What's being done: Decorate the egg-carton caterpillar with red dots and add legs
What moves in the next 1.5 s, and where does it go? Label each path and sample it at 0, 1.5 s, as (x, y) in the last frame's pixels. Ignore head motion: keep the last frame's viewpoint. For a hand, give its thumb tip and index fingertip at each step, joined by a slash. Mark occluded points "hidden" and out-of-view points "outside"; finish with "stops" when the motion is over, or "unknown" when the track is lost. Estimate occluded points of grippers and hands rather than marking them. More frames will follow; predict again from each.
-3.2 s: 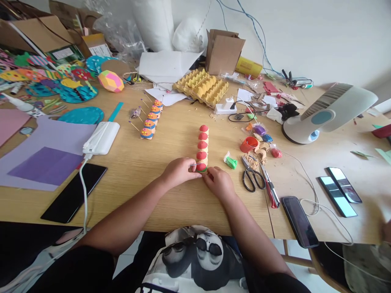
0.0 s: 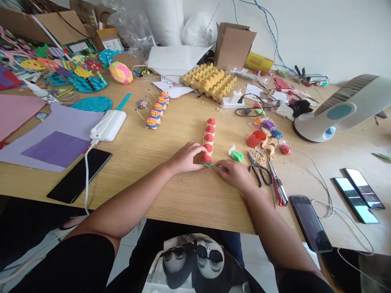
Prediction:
right hand: (217, 169)/(215, 167) (209, 168)/(213, 176)

